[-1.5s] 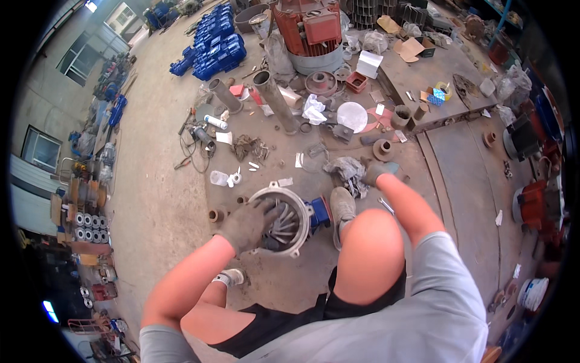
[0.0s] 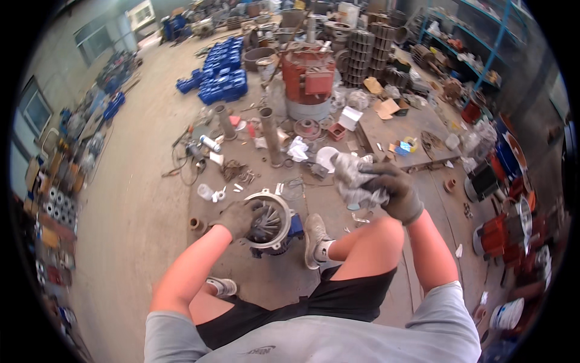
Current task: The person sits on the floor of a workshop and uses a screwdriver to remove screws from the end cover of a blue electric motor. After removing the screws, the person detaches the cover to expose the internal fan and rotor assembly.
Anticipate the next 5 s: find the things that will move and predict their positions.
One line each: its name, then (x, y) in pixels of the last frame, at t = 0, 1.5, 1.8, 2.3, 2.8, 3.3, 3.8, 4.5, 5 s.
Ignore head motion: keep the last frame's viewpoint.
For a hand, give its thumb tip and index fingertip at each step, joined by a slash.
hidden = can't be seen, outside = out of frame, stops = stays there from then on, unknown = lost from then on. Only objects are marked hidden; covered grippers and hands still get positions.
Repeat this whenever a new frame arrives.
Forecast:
dirty grey rag: (355, 181) (260, 196) (246, 197) (270, 195) (301, 214) (247, 231) (239, 219) (240, 203) (272, 211)
left hand: (256, 227)/(266, 208) (224, 231)/(218, 226) (211, 228)/(206, 223) (210, 238)/(207, 232) (212, 238)/(211, 230) (211, 233)/(210, 226) (202, 235)/(201, 229) (207, 229)/(206, 225) (210, 221)/(209, 218)
right hand: (370, 194)/(370, 186) (253, 189)/(264, 184) (246, 204)/(245, 197) (262, 193)/(265, 187) (296, 210)/(297, 204) (247, 240)/(245, 232) (234, 218)/(237, 211) (240, 208)/(240, 201) (231, 223)/(235, 214)

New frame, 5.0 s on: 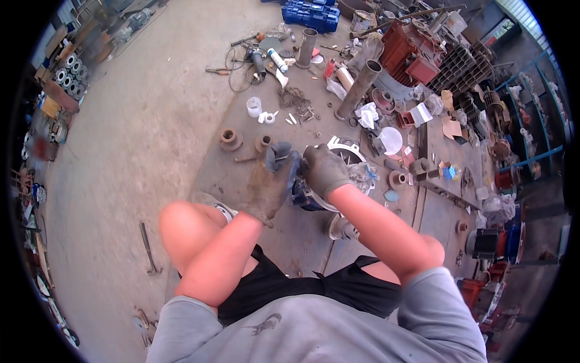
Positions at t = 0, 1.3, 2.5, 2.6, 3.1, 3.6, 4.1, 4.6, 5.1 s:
dirty grey rag: (359, 175) (399, 172) (345, 173) (332, 166) (321, 150) (366, 162) (382, 141) (333, 202) (311, 187)
left hand: (293, 157)/(288, 149) (304, 178)/(290, 167) (313, 167)/(304, 163) (312, 167)/(303, 163) (313, 167)/(307, 165) (314, 167)/(307, 163) (312, 165)/(305, 161) (313, 166)/(308, 163) (314, 155)/(305, 139)
right hand: (303, 165)/(311, 157) (401, 169)/(407, 163) (353, 174)/(354, 163) (346, 168)/(349, 154) (339, 163)/(333, 150) (377, 169)/(369, 155) (374, 152)/(373, 142) (339, 217)/(340, 204) (319, 216)/(316, 201)

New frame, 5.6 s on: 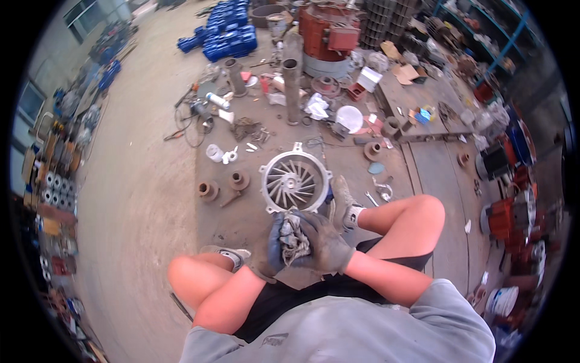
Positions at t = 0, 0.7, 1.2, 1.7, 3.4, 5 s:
dirty grey rag: (293, 238) (348, 171) stops
left hand: (291, 230)/(299, 216) (298, 196)/(288, 173) (303, 191)/(302, 164) (285, 199)/(305, 174) outside (477, 332)/(486, 319)
right hand: (296, 259)/(295, 220) (366, 158)/(394, 130) (341, 144)/(348, 125) (339, 154)/(339, 138) (445, 165)/(445, 172) (333, 146)/(336, 145)

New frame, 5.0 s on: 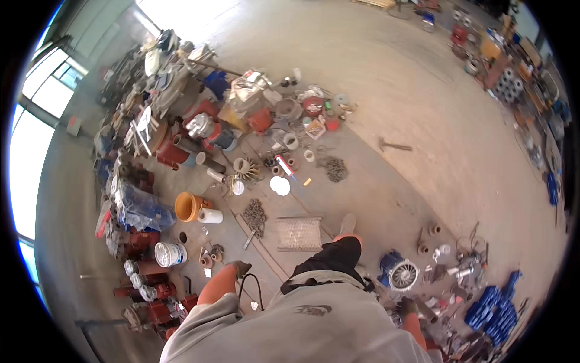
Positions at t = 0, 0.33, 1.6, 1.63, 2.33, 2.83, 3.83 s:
steel depth caliper: hidden hidden (247, 89) (247, 88) (354, 130) (367, 263) (408, 281)
left hand: (252, 265)/(248, 273) (263, 194)/(260, 196) (259, 94)/(263, 95) (258, 94)/(262, 95) (316, 138)/(314, 142) (362, 245)/(357, 245) (418, 268)/(418, 267)
right hand: (401, 300)/(399, 302) (408, 268)/(410, 267) (374, 192)/(381, 195) (374, 192)/(381, 195) (365, 154)/(385, 141) (371, 285)/(377, 285) (397, 296)/(396, 299)

